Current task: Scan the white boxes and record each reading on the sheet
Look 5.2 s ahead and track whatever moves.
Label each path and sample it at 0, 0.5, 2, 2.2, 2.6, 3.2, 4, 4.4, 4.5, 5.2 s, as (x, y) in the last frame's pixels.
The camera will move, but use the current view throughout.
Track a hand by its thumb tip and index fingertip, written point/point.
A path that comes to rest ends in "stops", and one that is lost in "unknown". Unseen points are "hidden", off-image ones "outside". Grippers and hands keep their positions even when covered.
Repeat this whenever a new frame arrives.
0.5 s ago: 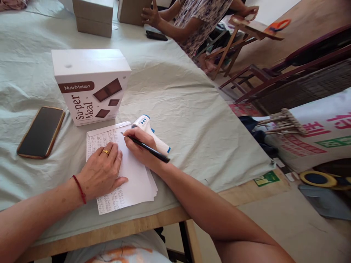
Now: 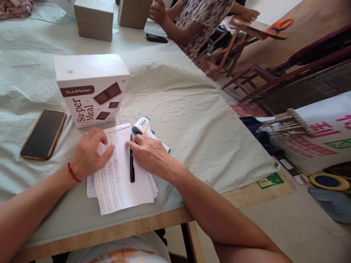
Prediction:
white Super Meal box: (92, 92) hidden (100, 105) (100, 104) (100, 104) (101, 105) (99, 105) (93, 98) (89, 94) (92, 95)
black pen: (132, 159) (131, 178) (131, 178) (131, 178) (131, 178) (131, 178) (131, 178) (131, 178) (131, 178) (132, 147)
white and blue infrared thermometer: (150, 134) (150, 134) (125, 143) (124, 143) (125, 144) (127, 144) (149, 125) (144, 130) (144, 129) (147, 136)
right hand: (133, 149)/(128, 150) (115, 181)/(118, 154) (119, 148)/(120, 153) (117, 146)/(118, 149) (117, 148)/(119, 151) (119, 146)/(121, 148) (140, 128)/(146, 132) (139, 137)/(143, 133) (137, 137)/(139, 134) (127, 144)/(124, 133)

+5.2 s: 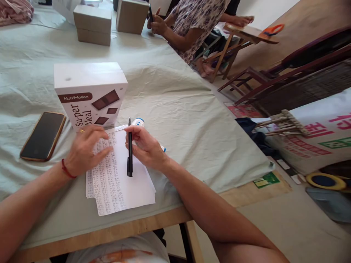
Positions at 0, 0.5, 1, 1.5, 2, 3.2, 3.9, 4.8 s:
black pen: (130, 148) (147, 142) (142, 147) (140, 148) (142, 147) (143, 146) (143, 146) (144, 153)
left hand: (109, 147)/(103, 139) (119, 175)/(113, 152) (121, 176)/(112, 154) (120, 175)/(112, 154) (120, 175)/(111, 155) (121, 175)/(112, 155) stops
right hand: (125, 145)/(123, 135) (125, 143)/(121, 141) (122, 147)/(123, 148) (122, 146)/(123, 149) (123, 146)/(124, 149) (123, 146)/(125, 148) (124, 146)/(126, 148) (126, 143)/(122, 143)

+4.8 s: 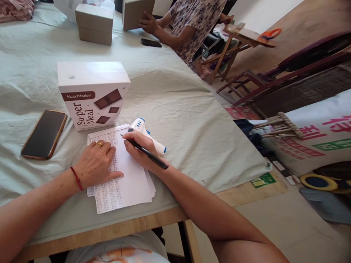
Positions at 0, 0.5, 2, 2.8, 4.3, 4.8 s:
white Super Meal box: (94, 96) hidden (100, 105) (100, 107) (102, 104) (101, 104)
black pen: (145, 152) (129, 164) (128, 160) stops
white and blue infrared thermometer: (148, 136) (148, 136) (148, 117) (126, 145) (167, 120) (147, 135)
right hand: (127, 142)/(123, 142) (122, 154)/(118, 149) (143, 128)/(144, 126) (115, 150)/(117, 151) (152, 121)/(148, 124) (143, 142)/(149, 141)

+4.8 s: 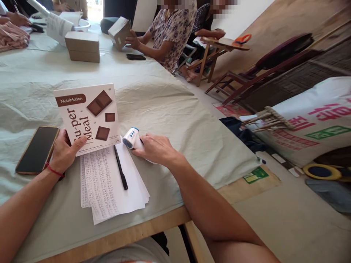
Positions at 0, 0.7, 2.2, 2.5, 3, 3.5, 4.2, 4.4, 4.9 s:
white Super Meal box: (89, 120) (81, 115) stops
black pen: (121, 168) (123, 166) (134, 148) (132, 151) stops
left hand: (88, 137)/(78, 131) (76, 134)/(57, 119) (136, 226)/(146, 207) (137, 230)/(146, 209) (146, 231)/(151, 204) (138, 221)/(138, 206) (138, 210)/(145, 207) (137, 208)/(144, 206) (137, 212)/(145, 206)
right hand: (135, 150)/(141, 148) (119, 158)/(112, 155) (116, 150)/(115, 148) (113, 151)/(113, 150) stops

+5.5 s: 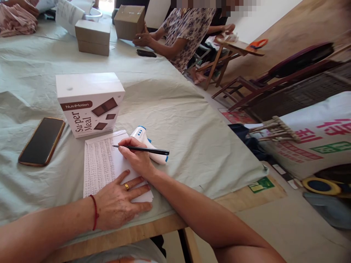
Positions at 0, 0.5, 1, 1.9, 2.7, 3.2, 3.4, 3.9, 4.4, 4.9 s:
black pen: (141, 150) (143, 149) (143, 148) (152, 139) (137, 145) (139, 147) (137, 162) (140, 157) (148, 189) (143, 187)
left hand: (139, 215)/(151, 207) (140, 210)/(150, 206) (145, 209)/(149, 197) (147, 214)/(151, 195) (150, 220)/(153, 194) (87, 198)/(91, 176) (99, 208)/(97, 185) (98, 206)/(98, 182) (101, 205)/(102, 184) (115, 206)/(116, 179)
right hand: (119, 147)/(119, 148) (122, 146)/(121, 146) (122, 149)/(122, 145) (129, 137)/(129, 139) (116, 147)/(116, 147) (116, 148)/(116, 150) (114, 155)/(111, 156) (123, 146)/(119, 143) (129, 181)/(124, 170) (128, 181)/(121, 168)

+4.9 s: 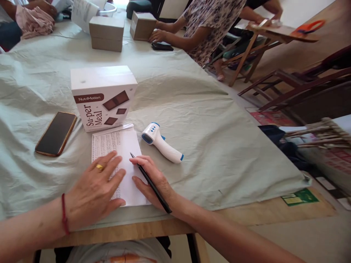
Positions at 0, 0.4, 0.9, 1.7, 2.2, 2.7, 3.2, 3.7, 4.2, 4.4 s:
black pen: (151, 183) (160, 156) (146, 141) (147, 144) stops
left hand: (122, 199)/(124, 173) (136, 206)/(149, 187) (142, 201)/(150, 182) (140, 208)/(152, 187) stops
right hand: (135, 176)/(129, 162) (136, 150)/(129, 146) (126, 143)/(125, 142) (127, 145)/(127, 147) (125, 146)/(126, 148) (126, 146)/(126, 148) stops

